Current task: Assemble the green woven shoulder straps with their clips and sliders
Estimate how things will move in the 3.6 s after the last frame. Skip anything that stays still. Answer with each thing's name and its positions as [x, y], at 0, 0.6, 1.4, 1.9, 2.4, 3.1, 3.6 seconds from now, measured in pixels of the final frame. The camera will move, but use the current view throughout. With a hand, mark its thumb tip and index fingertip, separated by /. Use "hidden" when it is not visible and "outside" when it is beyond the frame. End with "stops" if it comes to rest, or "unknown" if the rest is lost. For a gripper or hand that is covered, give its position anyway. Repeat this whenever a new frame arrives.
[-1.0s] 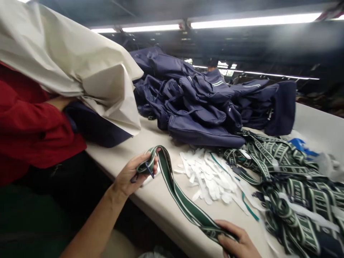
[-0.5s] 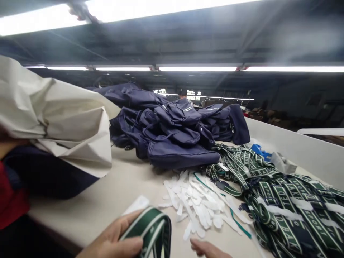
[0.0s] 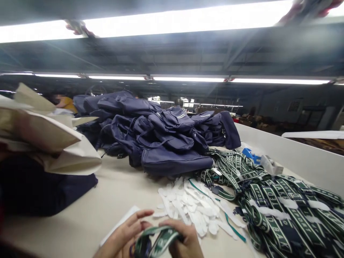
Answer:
green woven shoulder strap with navy clips: [154, 224] [161, 214] [147, 239] [153, 238] [158, 245] [147, 234] [150, 228]

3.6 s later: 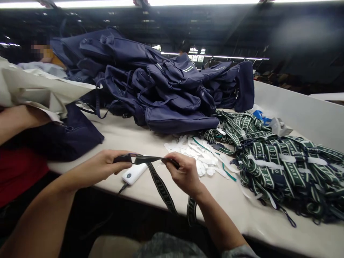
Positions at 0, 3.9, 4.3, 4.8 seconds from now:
green woven shoulder strap with navy clips: [156, 172] [210, 163] [205, 159] [200, 157]
left hand: [136, 165]/[139, 160] [146, 136]/[151, 140] [147, 139]/[148, 143] [144, 139]/[145, 138]

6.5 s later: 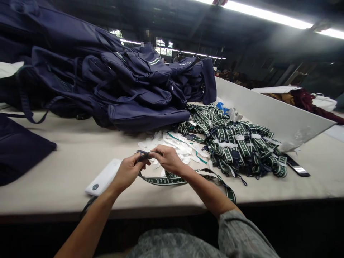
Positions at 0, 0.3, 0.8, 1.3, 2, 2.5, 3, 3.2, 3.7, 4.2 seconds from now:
green woven shoulder strap with navy clips: [169, 180] [173, 178] [171, 179] [170, 173] [154, 167] [143, 176] [145, 180] [158, 183] [160, 172] [162, 169]
left hand: [147, 160]/[149, 162] [150, 155]/[151, 152] [150, 158]/[150, 153] [144, 159]/[149, 157] [142, 157]/[146, 158] [142, 165]/[143, 162] [130, 161]/[134, 157] [130, 167]/[133, 162] [134, 153]/[140, 158] [145, 154]/[151, 158]
right hand: [149, 153]/[149, 158] [150, 146]/[152, 154] [148, 150]/[151, 157] [151, 149]/[153, 152] [147, 156]/[139, 150] [136, 153]/[136, 155] [135, 174]/[133, 168] [141, 163]/[139, 161] [148, 152]/[142, 155] [150, 152]/[143, 148]

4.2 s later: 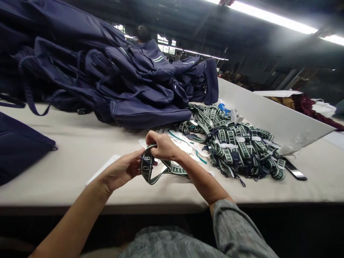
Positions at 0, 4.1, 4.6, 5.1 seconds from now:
green woven shoulder strap with navy clips: [164, 166] [160, 166] [159, 189] [108, 216]
left hand: [147, 151]/[153, 156] [8, 166]/outside outside [50, 169]/[46, 169]

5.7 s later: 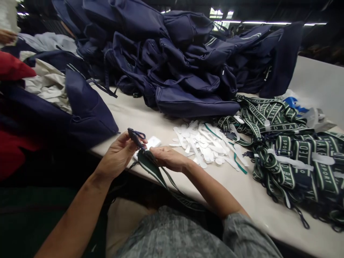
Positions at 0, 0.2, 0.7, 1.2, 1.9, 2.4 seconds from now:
green woven shoulder strap with navy clips: [156, 171] [155, 173] [158, 177] [152, 176] [155, 174] [154, 168]
left hand: [138, 142]/[140, 138] [140, 141]/[142, 142] [146, 149]/[146, 148] [141, 143]/[143, 144] [148, 147]/[146, 140] [142, 150]/[143, 149]
right hand: [149, 148]/[152, 162] [148, 149]/[152, 158] [158, 148]/[150, 147] [150, 144]/[145, 147] [142, 141]/[147, 146] [149, 134]/[155, 137]

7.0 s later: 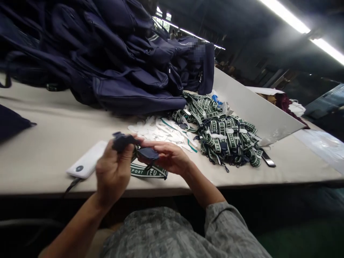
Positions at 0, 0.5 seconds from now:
green woven shoulder strap with navy clips: [146, 165] [139, 169]
right hand: [156, 149]/[145, 145] [132, 150]/[134, 155]

